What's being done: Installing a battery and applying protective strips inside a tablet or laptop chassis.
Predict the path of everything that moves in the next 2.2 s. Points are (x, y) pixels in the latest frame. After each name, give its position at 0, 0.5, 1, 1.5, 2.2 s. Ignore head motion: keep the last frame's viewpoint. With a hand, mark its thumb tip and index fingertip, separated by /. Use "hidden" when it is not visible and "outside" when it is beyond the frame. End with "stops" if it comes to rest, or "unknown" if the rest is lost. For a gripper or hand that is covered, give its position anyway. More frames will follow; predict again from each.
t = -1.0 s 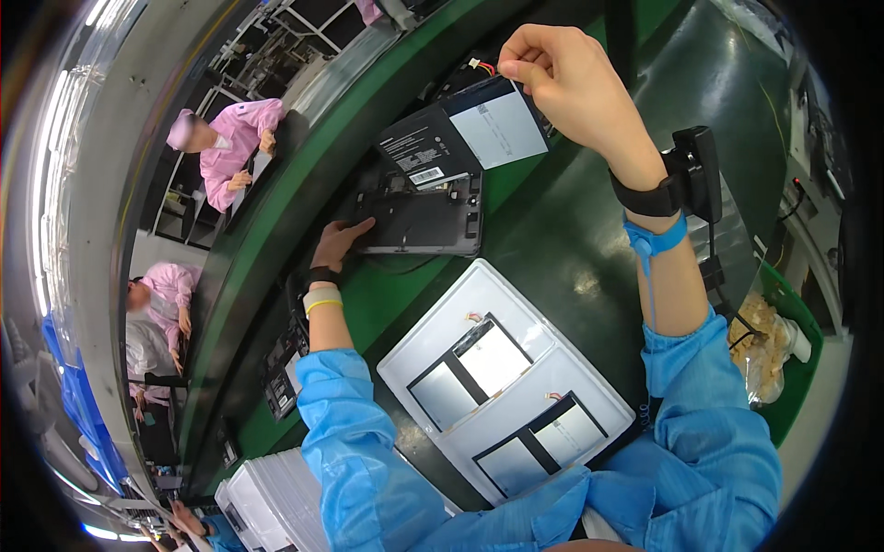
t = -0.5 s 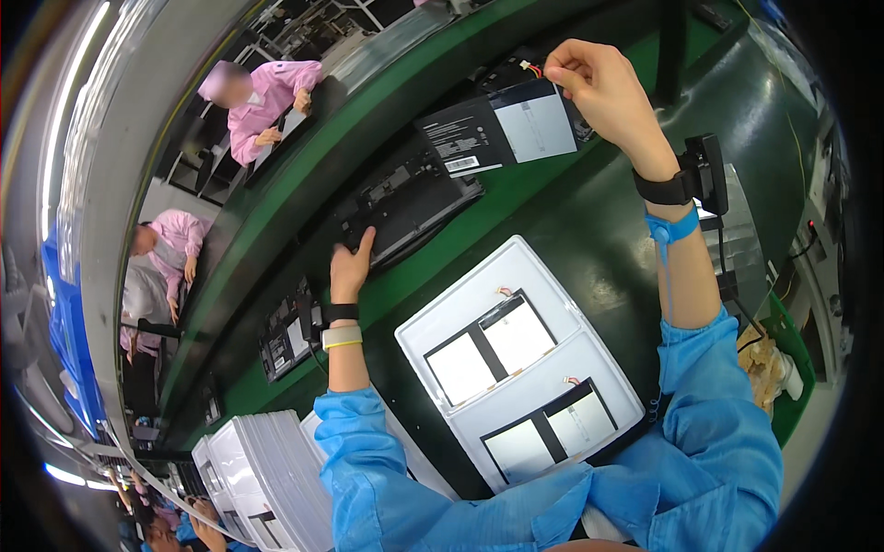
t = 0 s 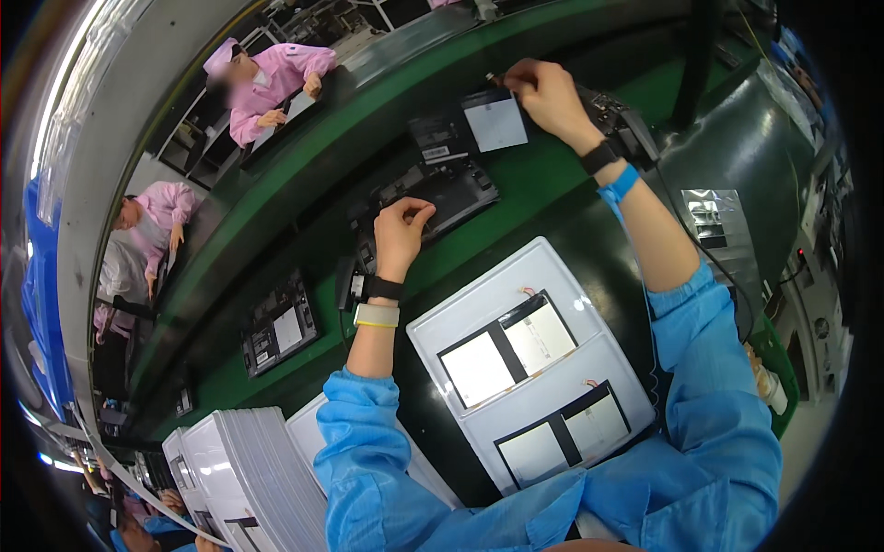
flat black battery with white label: (468, 128) (420, 214) (408, 227) (404, 231) (386, 244)
left hand: (431, 213)/(424, 211) (383, 274)/(339, 208) (398, 268)/(369, 208) (390, 273)/(365, 219) (395, 267)/(370, 232)
right hand: (512, 84)/(507, 80) (445, 154)/(443, 154) (434, 189)/(432, 169) (449, 239)/(424, 178) (428, 254)/(403, 215)

